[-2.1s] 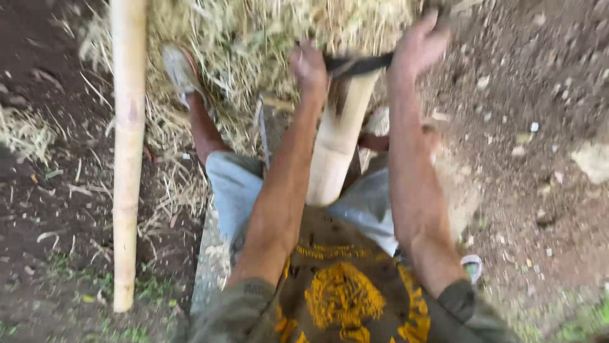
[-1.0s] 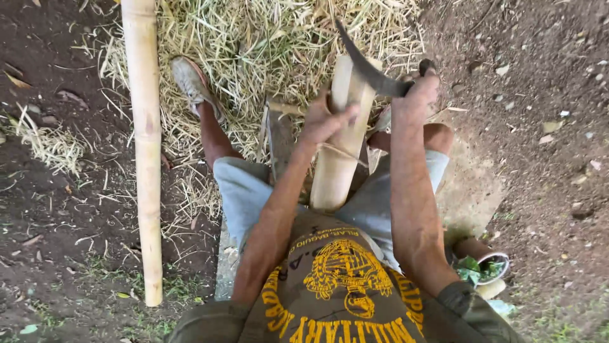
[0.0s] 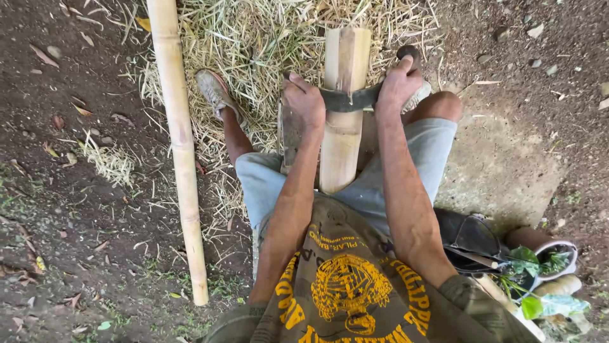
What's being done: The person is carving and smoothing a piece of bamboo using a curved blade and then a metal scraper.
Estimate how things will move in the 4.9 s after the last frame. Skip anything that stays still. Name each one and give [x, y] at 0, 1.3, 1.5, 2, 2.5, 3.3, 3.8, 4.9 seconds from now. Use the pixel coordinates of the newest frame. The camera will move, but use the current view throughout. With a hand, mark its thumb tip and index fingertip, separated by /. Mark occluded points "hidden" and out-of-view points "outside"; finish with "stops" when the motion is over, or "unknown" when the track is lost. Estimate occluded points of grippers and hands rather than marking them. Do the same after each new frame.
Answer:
curved metal blade with dark handle: [352, 101] [344, 121] [347, 130] [351, 109] [355, 62] [356, 57] [352, 117] [349, 79]
left hand: [293, 72]/[301, 84] [287, 102]/[301, 112] [290, 108]/[305, 118] [288, 82]/[297, 87] [288, 32]/[301, 43] [287, 19]/[301, 36] [293, 91]/[304, 106] [286, 65]/[297, 70]
right hand: [410, 56]/[397, 64] [396, 75]/[392, 76] [402, 83]/[398, 85] [407, 61]/[396, 71] [416, 12]/[406, 18] [418, 12]/[408, 16] [406, 77]/[398, 84] [415, 32]/[407, 35]

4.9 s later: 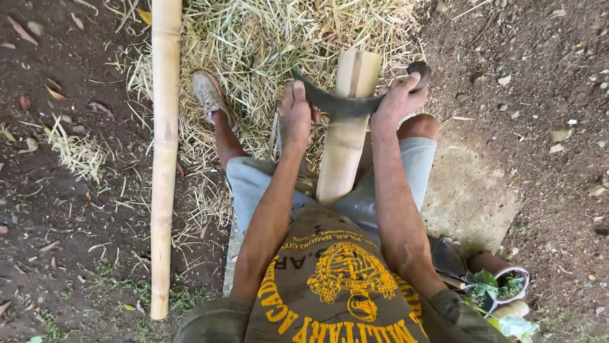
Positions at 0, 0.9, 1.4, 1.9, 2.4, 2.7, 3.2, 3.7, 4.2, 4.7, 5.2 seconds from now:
curved metal blade with dark handle: [354, 107] [410, 109] [434, 116] [409, 113] [409, 121] [405, 125] [398, 127] [356, 129] [359, 114] [372, 70] [358, 132]
thick, partly shaved bamboo pole: [347, 126] [347, 126] [358, 109] [356, 101] [356, 100] [351, 103] [360, 110] [344, 128] stops
left hand: [296, 86]/[306, 93] [334, 170]/[331, 166] [363, 178]/[370, 161] [327, 125]/[319, 107] [366, 136]/[368, 126] [355, 160]/[358, 154] [350, 174]/[355, 165] [309, 98]/[315, 109] [305, 86]/[315, 97] [318, 45]/[329, 57] [307, 106]/[314, 115]
right hand: [418, 73]/[409, 75] [454, 111]/[450, 112] [466, 131]/[465, 122] [463, 114]/[463, 106] [468, 122]/[469, 107] [464, 124]/[463, 114] [461, 122]/[453, 111] [415, 94]/[406, 97] [416, 79]/[405, 84] [438, 32]/[423, 39] [415, 94]/[403, 102]

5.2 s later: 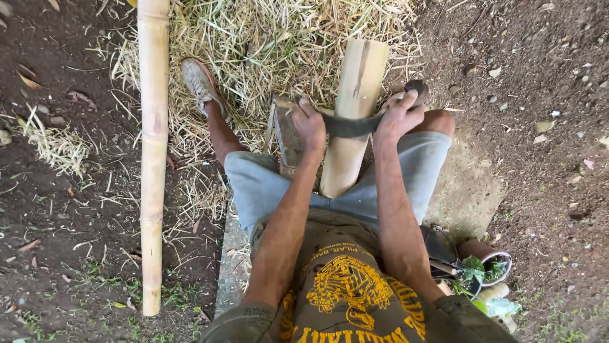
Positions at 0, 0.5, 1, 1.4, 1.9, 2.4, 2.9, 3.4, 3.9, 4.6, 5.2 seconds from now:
curved metal blade with dark handle: [356, 127] [363, 108] [372, 80] [365, 128] [365, 122] [371, 69] [361, 128] [362, 133] [377, 57] [361, 129] [380, 67]
left hand: [303, 98]/[309, 107] [310, 77]/[319, 89] [316, 47]/[324, 57] [311, 102]/[317, 110] [312, 96]/[319, 102] [316, 43]/[321, 48] [310, 101]/[317, 107] [309, 107]/[319, 114] [321, 34]/[331, 46] [308, 102]/[317, 109] [323, 36]/[332, 47]
right hand: [415, 89]/[402, 96] [430, 67]/[420, 71] [437, 39]/[425, 42] [425, 89]/[416, 92] [429, 83]/[421, 87] [442, 21]/[432, 28] [425, 93]/[418, 93] [424, 95]/[415, 100] [447, 16]/[433, 22] [420, 96]/[413, 98] [450, 27]/[440, 27]

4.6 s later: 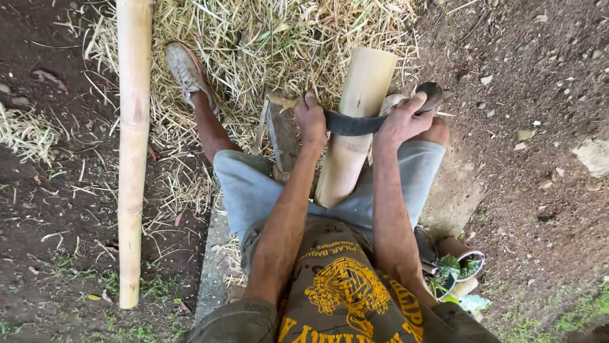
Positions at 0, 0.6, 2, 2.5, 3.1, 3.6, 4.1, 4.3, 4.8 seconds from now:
curved metal blade with dark handle: [362, 125] [384, 61] [387, 134] [403, 140] [396, 155] [403, 200] [400, 211] [391, 203] [395, 205]
thick, partly shaved bamboo pole: [353, 133] [353, 133] [366, 152] [362, 165] [353, 187] [360, 178] [370, 177] [377, 179] [381, 191]
left hand: [308, 93]/[317, 101] [328, 25]/[336, 37] [367, 194]/[331, 162] [363, 207]/[326, 171] [360, 219]/[322, 184] [372, 191]/[345, 154] [407, 93]/[391, 62] [416, 90]/[393, 67] [380, 234]/[354, 199]
right hand: [424, 94]/[417, 95] [459, 23]/[448, 23] [465, 140]/[449, 134] [476, 158]/[462, 147] [452, 178]/[439, 169] [460, 224]/[446, 217] [461, 233]/[447, 224] [447, 222]/[434, 215] [451, 221]/[441, 211]

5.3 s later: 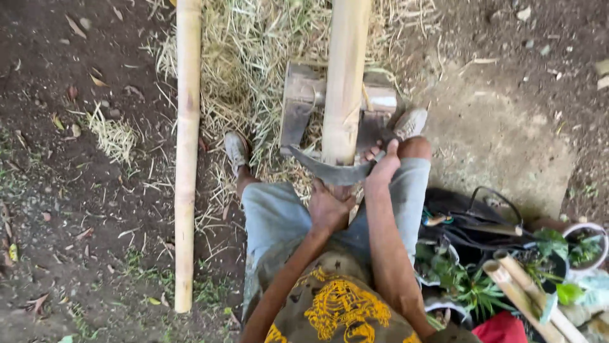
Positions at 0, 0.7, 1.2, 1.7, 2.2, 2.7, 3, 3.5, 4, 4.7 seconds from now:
curved metal blade with dark handle: [337, 174] [329, 167] [331, 158] [350, 133] [357, 169] [336, 180] [333, 179] [335, 162] [338, 154] [339, 157]
thick, partly shaved bamboo pole: [343, 110] [343, 90] [344, 93] [352, 91] [343, 92] [345, 95] [341, 95] [345, 94] [348, 93] [344, 99]
left hand: [353, 200]/[316, 180] [356, 179]/[321, 170] [359, 179]/[328, 161] [369, 131]/[350, 112] [360, 199]/[327, 175] [347, 204]/[344, 184] [353, 209]/[322, 187] [351, 199]/[322, 184] [356, 196]/[324, 185] [350, 204]/[323, 192]
right hand: [398, 140]/[380, 145] [387, 140]/[374, 140] [390, 135]/[378, 137] [415, 111]/[401, 115] [412, 156]/[398, 155] [387, 143]/[373, 147] [382, 140]/[368, 144] [384, 124]/[371, 128] [389, 122]/[377, 126] [384, 138]/[377, 140]

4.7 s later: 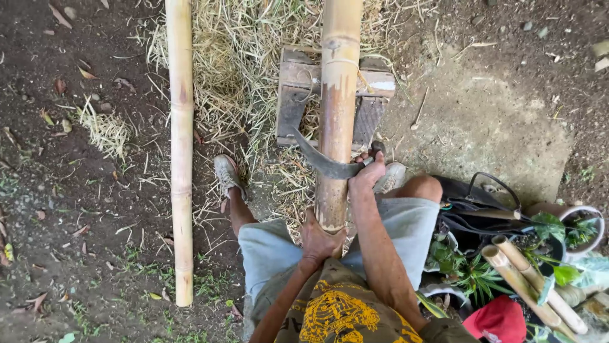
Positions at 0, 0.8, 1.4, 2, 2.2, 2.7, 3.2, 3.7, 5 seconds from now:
curved metal blade with dark handle: [334, 170] [334, 176] [335, 179] [333, 157] [322, 149] [321, 148] [339, 150] [390, 108] [344, 110]
thick, partly shaved bamboo pole: [337, 114] [342, 101] [321, 108] [333, 105] [326, 104] [333, 102] [326, 109] [321, 101] [330, 117]
left hand: [345, 227]/[318, 212] [347, 227]/[320, 208] [339, 208]/[302, 187] [340, 206]/[311, 185] [341, 200]/[325, 195] [346, 206]/[315, 185] [339, 177]/[299, 150] [335, 93]/[341, 72] [322, 106]/[320, 105]
right hand: [380, 150]/[373, 152] [374, 158]/[369, 158] [369, 156]/[364, 156] [363, 148]/[359, 145] [362, 149]/[358, 145] [369, 142]/[366, 145] [374, 141]/[371, 141] [422, 125]/[420, 125] [355, 123]/[370, 118]

